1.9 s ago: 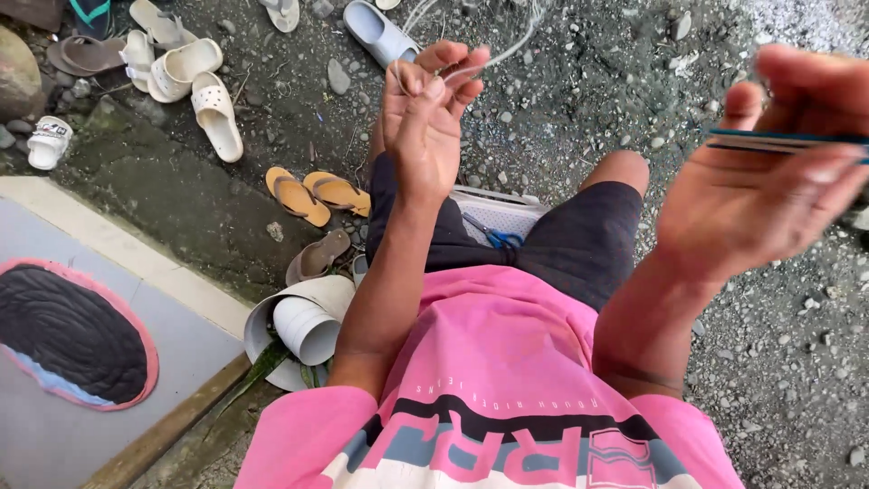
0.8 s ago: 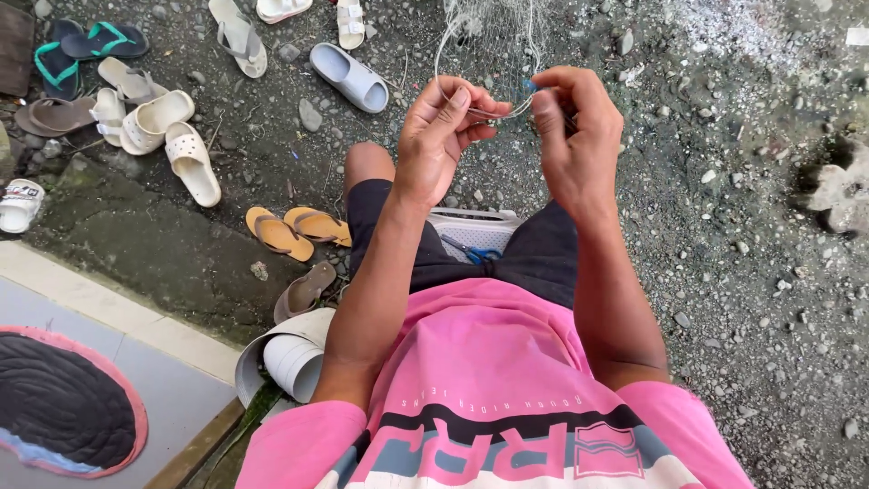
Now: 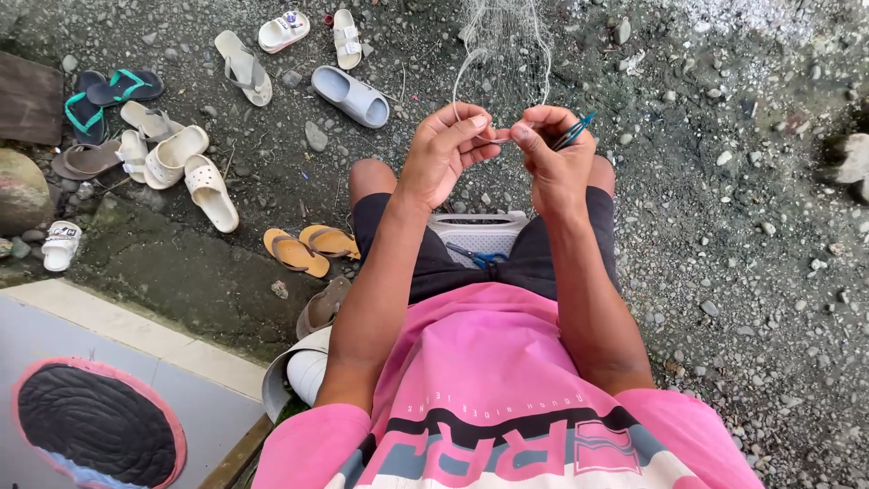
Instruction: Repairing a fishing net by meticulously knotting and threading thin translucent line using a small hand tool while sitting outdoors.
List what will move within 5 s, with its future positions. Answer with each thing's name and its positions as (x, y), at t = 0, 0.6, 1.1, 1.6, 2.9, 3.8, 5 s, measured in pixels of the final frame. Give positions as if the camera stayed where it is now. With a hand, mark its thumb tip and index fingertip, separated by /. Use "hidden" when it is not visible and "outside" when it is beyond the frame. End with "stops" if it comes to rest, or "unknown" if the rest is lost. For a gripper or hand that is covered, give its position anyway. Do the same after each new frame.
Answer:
blue netting needle: (572, 133) (577, 134) (584, 121) (712, 86) (492, 116) (520, 82) (518, 245)
translucent fishing net with white edge cord: (505, 65) (501, 67) (515, 67) (486, 68) (458, 71) (478, 59) (473, 74)
left hand: (483, 120)/(488, 117) (476, 116)/(480, 120) (485, 120)/(491, 125) (465, 114)/(469, 120) (443, 126)/(446, 131) (468, 103)/(468, 115) (471, 141)/(446, 126)
right hand: (514, 128)/(529, 116) (517, 127)/(531, 114) (525, 118)/(540, 107) (656, 80)/(659, 69) (481, 112)/(484, 107) (527, 82)/(518, 70) (490, 275)/(456, 228)

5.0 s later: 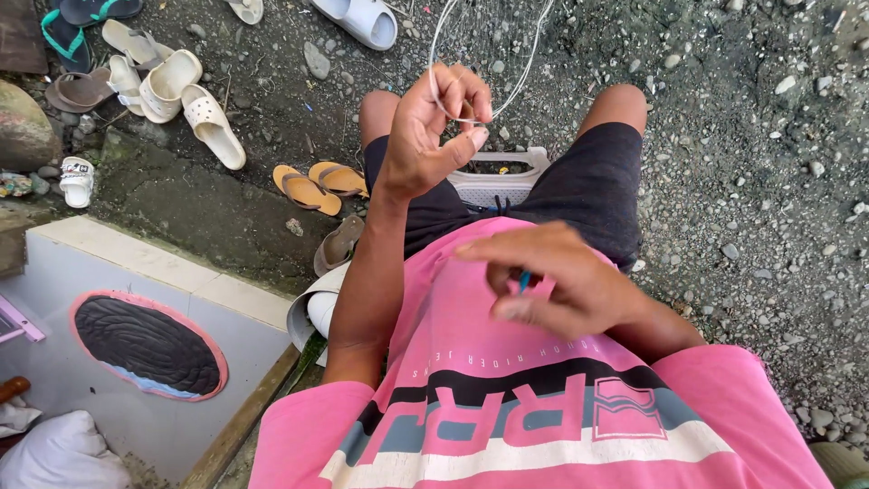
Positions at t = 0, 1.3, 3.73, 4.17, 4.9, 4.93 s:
blue netting needle: (524, 280) (462, 97) hidden (467, 109) (604, 167) (594, 148)
translucent fishing net with white edge cord: (486, 52) (444, 23) (434, 66) (425, 65) (432, 68) (433, 68)
left hand: (481, 133)/(452, 118) (388, 136)/(440, 126) (433, 142)/(415, 132) (425, 211)/(411, 137) (424, 119)/(408, 133) (422, 119)/(408, 132)
right hand: (493, 309)/(459, 257) (439, 87)/(441, 71) (419, 388)/(418, 387) (457, 97)/(471, 102) (560, 203)/(557, 140) (537, 181)/(549, 121)

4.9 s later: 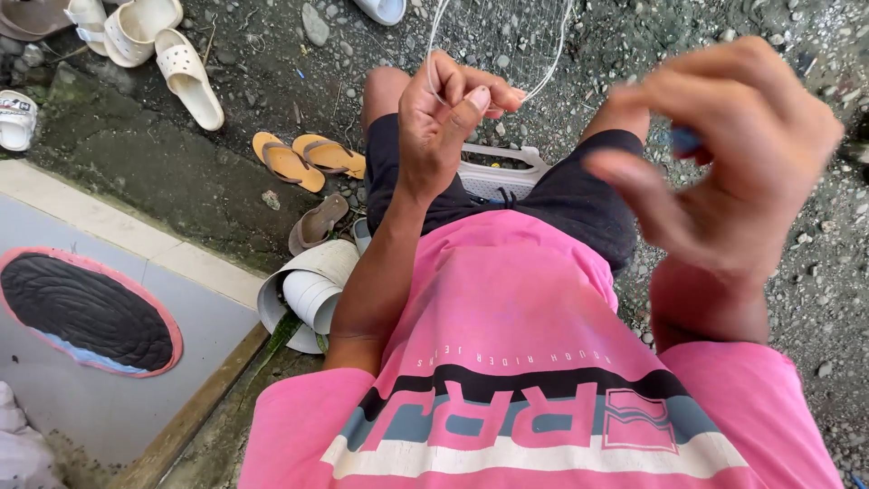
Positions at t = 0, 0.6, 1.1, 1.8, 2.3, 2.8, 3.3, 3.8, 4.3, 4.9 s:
blue netting needle: (686, 141) (626, 206) (588, 274) (523, 97) (520, 81) (675, 157) (517, 76) (511, 68) (688, 128) (523, 257)
translucent fishing net with white edge cord: (500, 41) (488, 45) (500, 45) (493, 40) (510, 19) (503, 11) (507, 13) (504, 15) (504, 30) (505, 37)
left hand: (479, 93)/(458, 105) (471, 82)/(455, 100) (477, 93)/(459, 111) (460, 69)/(478, 94) (471, 61)/(459, 102) (482, 50)/(517, 72) (489, 55)/(517, 68) (492, 58)/(519, 62) (497, 85)/(472, 104) (512, 85)/(468, 117)
right hand: (624, 168)/(631, 109) (582, 198)/(562, 189) (514, 248)/(486, 226) (514, 83)/(534, 88) (514, 69)/(511, 56) (678, 146)/(639, 127) (522, 78)/(513, 39) (521, 74)/(518, 61) (642, 125)/(650, 84) (496, 257)/(477, 219)

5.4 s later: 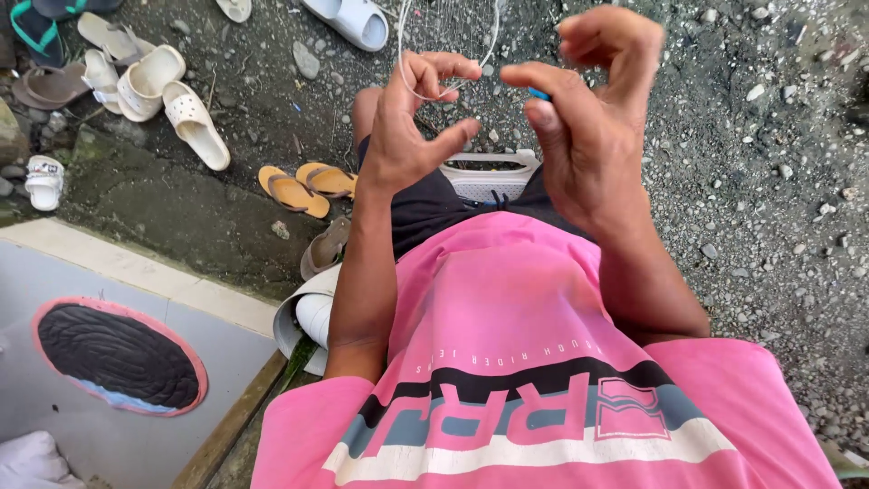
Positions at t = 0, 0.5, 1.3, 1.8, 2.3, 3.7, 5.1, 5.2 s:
blue netting needle: (539, 94) (416, 111) (337, 145) (375, 150) (409, 150) (376, 84) (675, 58) (661, 58)
translucent fishing net with white edge cord: (448, 33) (487, 48) (410, 36) (430, 41) (452, 40) outside outside (576, 18)
small blue-handled scissors: hidden (496, 213) (506, 98) (514, 134) (470, 96) (492, 208) stops
left hand: (475, 122)/(435, 100) (444, 80)/(442, 76) (370, 115)/(404, 118) (407, 122)/(431, 124) (434, 121)/(447, 116) (409, 69)/(436, 75) (468, 57)/(479, 54) (460, 70)/(476, 76)
right hand: (528, 109)/(494, 74) (434, 129)/(427, 72) (506, 112)/(492, 94) (487, 107)/(486, 100) (475, 94)/(478, 85) (459, 153)/(479, 131) (636, 47)/(630, 53) (622, 53)/(617, 55)

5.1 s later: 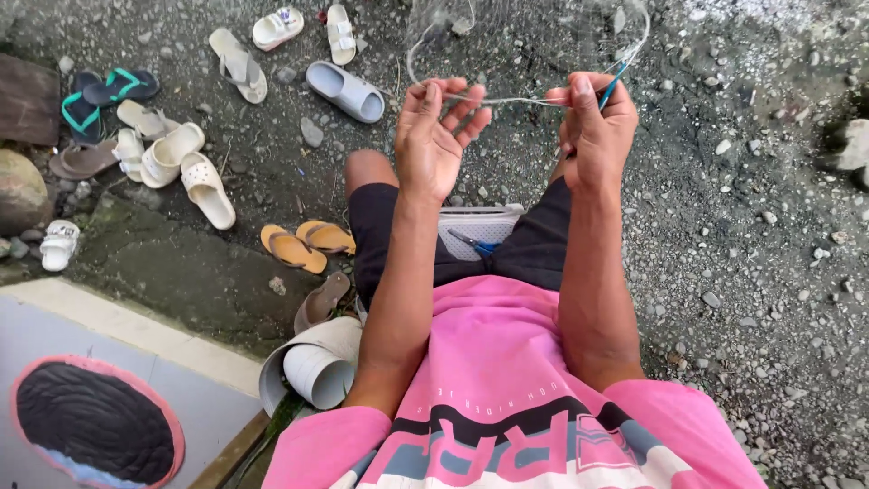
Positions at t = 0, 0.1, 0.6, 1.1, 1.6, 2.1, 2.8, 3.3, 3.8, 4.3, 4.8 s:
blue netting needle: (611, 87) (600, 88) (570, 97) (565, 92) (551, 94) (546, 96) (537, 99) (538, 97) (524, 106) (495, 90) (515, 97)
translucent fishing net with white edge cord: (527, 43) (521, 59) (500, 66) (489, 80) (463, 90) (466, 94) (461, 106) (466, 109) (473, 100) (446, 89) (446, 83)
left hand: (434, 94)/(443, 91) (428, 104)/(441, 109) (450, 112)/(423, 126) (439, 113)/(418, 126) (413, 112)/(401, 118) (417, 112)/(401, 117) (410, 113)/(396, 119) (439, 112)/(396, 110) (469, 111)/(424, 101) (436, 102)/(396, 98) (425, 90)/(389, 97)
right hand: (576, 80)/(574, 87) (566, 85)/(562, 89) (536, 98)/(535, 98) (534, 94)/(535, 98) (524, 97)/(522, 98) (520, 99)/(518, 100) (509, 106)/(508, 108) (509, 108)/(510, 107) (486, 119)/(491, 105) (465, 97)/(460, 88) (477, 94)/(479, 93)

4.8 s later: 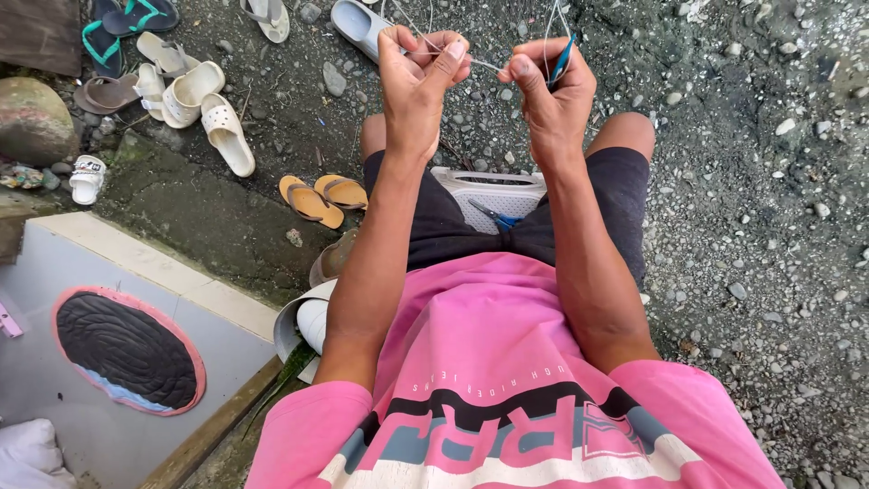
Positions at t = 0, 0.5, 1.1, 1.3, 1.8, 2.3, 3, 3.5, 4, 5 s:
blue netting needle: (561, 62) (586, 74) (614, 53) (574, 31) (503, 45) (531, 48) (537, 34) (551, 53) (544, 70) (536, 75)
translucent fishing net with white edge cord: (482, 41) (503, 51) (516, 26) outside outside (457, 35) (461, 44) (470, 47) (460, 70) (451, 73)
left hand: (458, 48)/(417, 52) (448, 67)/(425, 76) (446, 31)/(445, 18) (436, 39)/(425, 24) (395, 66)/(384, 62) (409, 70)/(401, 68) (433, 70)/(406, 66) (429, 54)/(402, 57) (426, 68)/(404, 68) (424, 63)/(397, 62)
right hand: (517, 57)/(520, 54) (542, 66)/(548, 60) (570, 44)/(573, 45) (583, 22)/outside (457, 39)/(464, 43) (488, 56)/(500, 56) (500, 35)/(494, 38) (504, 53)/(513, 53) (484, 73)/(507, 67) (473, 78)/(498, 69)

